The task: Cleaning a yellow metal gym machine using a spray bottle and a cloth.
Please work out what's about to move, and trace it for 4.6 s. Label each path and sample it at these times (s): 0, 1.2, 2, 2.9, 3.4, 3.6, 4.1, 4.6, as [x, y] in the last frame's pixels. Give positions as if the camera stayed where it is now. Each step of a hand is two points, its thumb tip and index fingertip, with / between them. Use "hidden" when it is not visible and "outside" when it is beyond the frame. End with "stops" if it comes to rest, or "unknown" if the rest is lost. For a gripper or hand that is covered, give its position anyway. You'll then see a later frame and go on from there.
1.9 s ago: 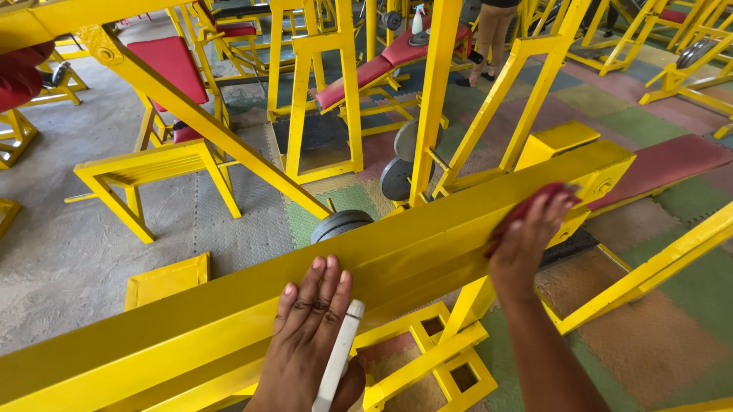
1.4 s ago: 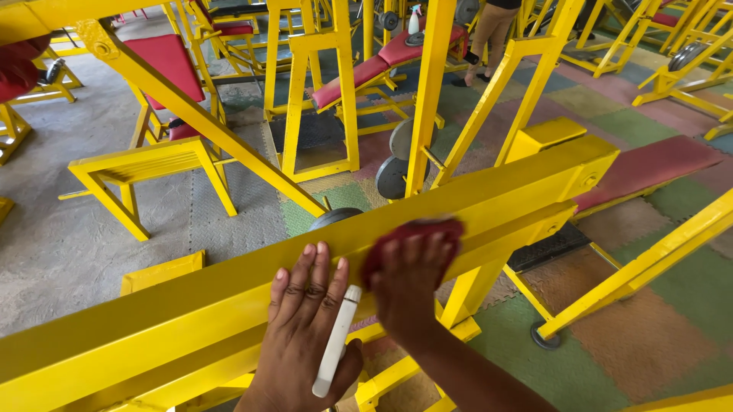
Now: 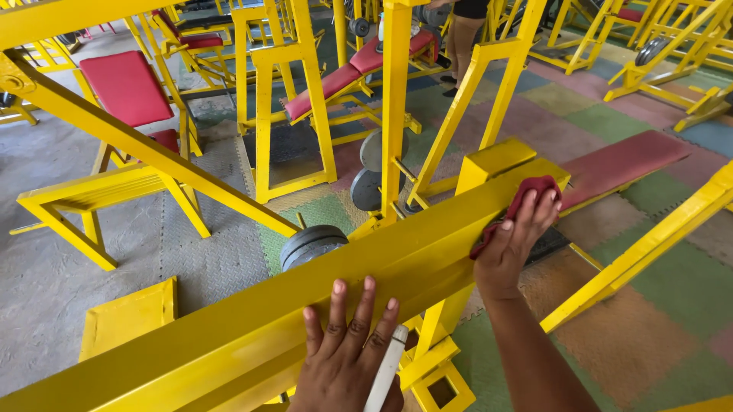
red cleaning cloth: [522, 206] [238, 317] [282, 287] [76, 362] [334, 280] [406, 256] [475, 219] [393, 260]
white spray bottle: [387, 368] outside outside outside outside outside outside outside
left hand: [389, 361]/[390, 304] outside/[170, 380] outside outside outside/[195, 376] outside/[252, 369] outside/[306, 364] outside/[304, 368]
right hand: [503, 222]/[530, 191] [215, 361]/[189, 342] [250, 328]/[262, 285] outside [301, 324]/[293, 298] [375, 291]/[386, 258] [468, 229]/[500, 202] [370, 285]/[400, 246]

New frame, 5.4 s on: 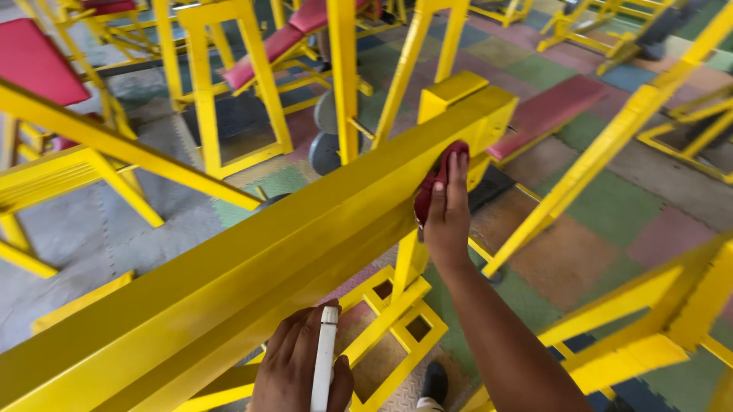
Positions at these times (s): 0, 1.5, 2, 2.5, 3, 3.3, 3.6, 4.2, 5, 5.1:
red cleaning cloth: [440, 177] [427, 280] [413, 255] [334, 257] [367, 209] [402, 181] [399, 184] [318, 249] [140, 352] [153, 344]
white spray bottle: [324, 358] [359, 334] [347, 343] [275, 370] [318, 302] [348, 281] [345, 288] [272, 348] outside outside
left hand: [339, 360]/[328, 307] [367, 346]/[367, 298] [353, 349]/[346, 300] [286, 370]/[276, 324] [315, 303]/[318, 268] [344, 285]/[347, 250] [345, 288]/[345, 257] [280, 351]/[265, 307] outside/[120, 390] outside/[133, 381]
right hand: [437, 187]/[451, 157] [432, 268]/[430, 252] [421, 245]/[433, 220] [314, 278]/[334, 246] [351, 230]/[362, 203] [396, 188]/[420, 166] [393, 189]/[420, 170] [307, 279]/[306, 255] [142, 386]/[90, 388] [163, 379]/[110, 379]

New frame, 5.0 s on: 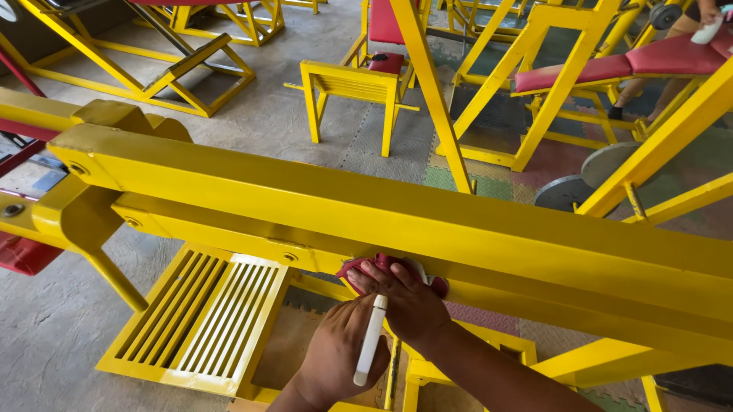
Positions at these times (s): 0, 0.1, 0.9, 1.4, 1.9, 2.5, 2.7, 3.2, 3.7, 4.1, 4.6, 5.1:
red cleaning cloth: [389, 269] [398, 270] [621, 372] [724, 393] [661, 339] [426, 274] [434, 272] [511, 289] [469, 278] [460, 272] [486, 279] [464, 272]
white spray bottle: [371, 340] [379, 339] [495, 397] outside [509, 390] [375, 327] [383, 324] [410, 324] [416, 326] [418, 325] [415, 344] [387, 338]
left hand: [381, 342]/[379, 293] [390, 345]/[391, 294] [497, 395]/[532, 365] outside/[549, 385] [506, 386]/[541, 354] [385, 332]/[399, 290] [391, 330]/[402, 286] [415, 332]/[427, 292] [421, 331]/[433, 289] [422, 331]/[432, 287] [419, 349]/[423, 301] [391, 348]/[389, 301]
right hand: [374, 293]/[353, 267] [387, 300]/[363, 271] [580, 376]/[609, 358] outside [638, 343]/[692, 329] [397, 280]/[402, 251] [407, 288]/[407, 255] [498, 304]/[497, 283] [442, 294]/[437, 266] [448, 300]/[431, 274] [471, 305]/[453, 283] [450, 300]/[431, 278]

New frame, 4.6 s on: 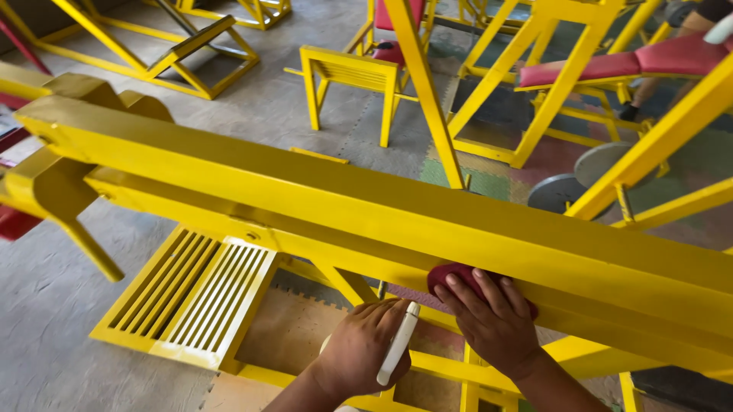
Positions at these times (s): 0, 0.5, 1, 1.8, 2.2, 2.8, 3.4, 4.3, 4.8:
red cleaning cloth: [475, 283] [454, 274] [293, 247] [306, 256] [364, 264] [233, 256] [112, 231] [153, 248] [277, 266]
white spray bottle: [399, 343] [371, 336] [208, 342] [254, 328] [296, 328] [201, 341] [91, 360] [133, 356] [217, 351]
left hand: [402, 349]/[410, 301] [374, 347]/[375, 298] [216, 348]/[212, 300] [263, 332]/[267, 288] [305, 334]/[306, 290] [209, 345]/[204, 301] [104, 364]/[90, 320] [143, 363]/[141, 314] [228, 357]/[232, 308]
right hand: [459, 308]/[441, 285] [438, 302]/[421, 278] [279, 279]/[261, 252] [302, 269]/[297, 240] [356, 266]/[367, 237] [228, 259]/[229, 236] [102, 252]/[93, 216] [159, 260]/[144, 231] [282, 272]/[272, 248]

